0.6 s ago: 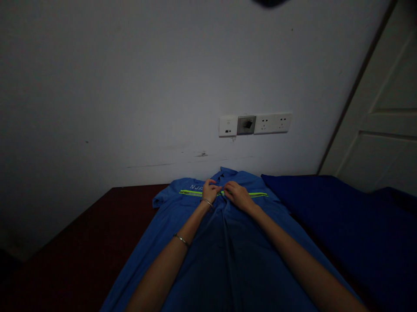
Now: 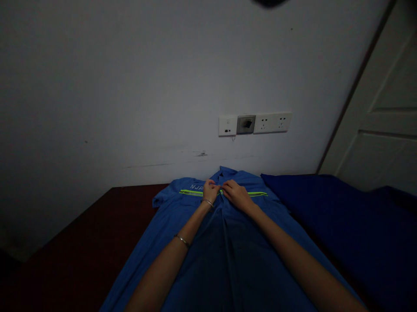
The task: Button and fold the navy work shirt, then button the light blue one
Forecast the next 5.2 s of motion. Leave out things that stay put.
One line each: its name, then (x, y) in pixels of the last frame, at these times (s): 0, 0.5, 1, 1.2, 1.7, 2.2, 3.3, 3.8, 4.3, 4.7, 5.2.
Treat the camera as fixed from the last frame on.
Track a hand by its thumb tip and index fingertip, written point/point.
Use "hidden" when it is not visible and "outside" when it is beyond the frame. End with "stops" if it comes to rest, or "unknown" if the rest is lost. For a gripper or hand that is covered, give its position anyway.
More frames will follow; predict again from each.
left hand: (221, 186)/(215, 183) (223, 193)/(225, 187) (221, 192)/(223, 190) (221, 191)/(222, 190) (222, 191)/(223, 189) (222, 189)/(222, 189) (222, 189)/(222, 190) (222, 190)/(223, 189) (222, 188)/(222, 187) (223, 189)/(222, 189) (223, 188)/(226, 184)

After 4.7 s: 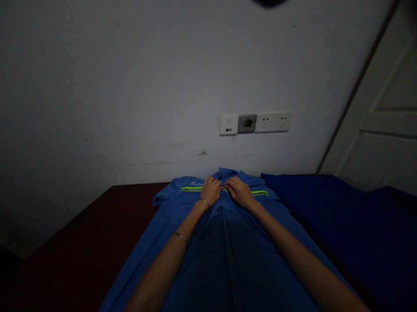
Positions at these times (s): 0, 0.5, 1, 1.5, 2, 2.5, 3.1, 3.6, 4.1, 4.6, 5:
light blue work shirt with neon stripe: (225, 231) (226, 231) (226, 232) (226, 231) (226, 231) (225, 231) (225, 231) (225, 232) (225, 231) (227, 239) (227, 241)
left hand: (223, 188)/(222, 189) (223, 187)/(226, 183) (222, 187)/(223, 185) (222, 188)/(222, 186) (221, 186)/(222, 185) (221, 187)/(224, 186) (222, 188)/(225, 187) (220, 186)/(223, 185) (218, 183)/(219, 181) (224, 194)/(224, 196) (216, 211)/(219, 211)
right hand: (227, 187)/(225, 188) (227, 185)/(225, 186) (228, 185)/(225, 186) (227, 188)/(226, 188) (225, 185)/(227, 184) (222, 185)/(225, 189) (225, 187)/(225, 191) (224, 187)/(225, 191) (230, 182)/(231, 183) (227, 195)/(227, 197) (224, 214)/(229, 214)

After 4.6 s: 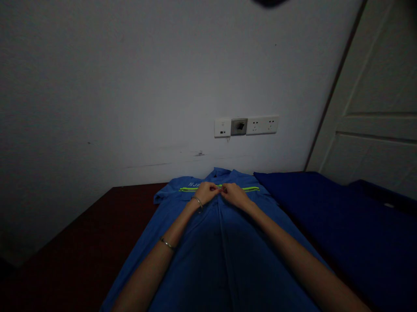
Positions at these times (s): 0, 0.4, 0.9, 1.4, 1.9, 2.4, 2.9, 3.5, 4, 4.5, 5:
left hand: (219, 190)/(219, 192) (213, 206)/(215, 206) (210, 211)/(216, 208) (180, 196)/(183, 195) (184, 192)/(186, 198) (192, 203)/(194, 201) (191, 200)/(194, 200) (190, 200)/(191, 198) stops
right hand: (222, 191)/(223, 193) (220, 208)/(224, 208) (219, 203)/(221, 204) (196, 206)/(192, 202) (197, 197)/(193, 197) (195, 192)/(194, 193) (196, 194)/(194, 192) (194, 193)/(194, 192) (195, 193)/(194, 193) (197, 192)/(193, 193) (194, 194)/(192, 191)

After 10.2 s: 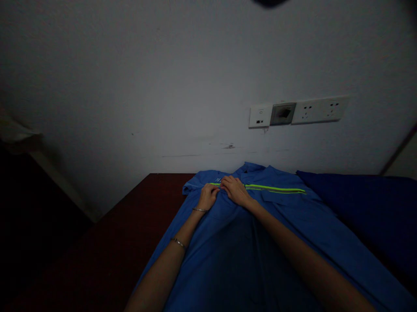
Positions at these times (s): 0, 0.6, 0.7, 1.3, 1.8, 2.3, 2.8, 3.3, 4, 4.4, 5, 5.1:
left hand: (218, 190)/(220, 190) (217, 190)/(218, 190) (217, 190)/(218, 190) (217, 190)/(218, 189) (218, 194)/(219, 190) (224, 202)/(219, 188) (225, 190)/(228, 184) (266, 188)/(274, 188) (273, 191)/(280, 193) (279, 198)/(285, 198) (278, 196)/(282, 194) (276, 195)/(281, 191)
right hand: (222, 187)/(221, 188) (223, 187)/(219, 187) (223, 187)/(219, 187) (223, 188)/(221, 186) (230, 183)/(225, 182) (260, 166)/(254, 165) (287, 191)/(281, 191) (286, 206)/(277, 198) (283, 192)/(278, 192) (286, 187)/(281, 187) (285, 191)/(281, 188) (283, 192)/(278, 189)

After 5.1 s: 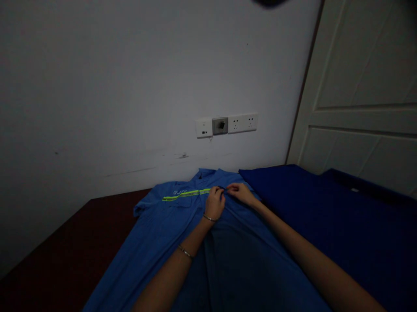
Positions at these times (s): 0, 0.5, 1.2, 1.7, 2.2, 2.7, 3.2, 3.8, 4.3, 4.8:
left hand: (223, 195)/(226, 191) (226, 197)/(228, 197) (228, 200)/(228, 199) (228, 200)/(229, 199) (229, 196)/(230, 195) stops

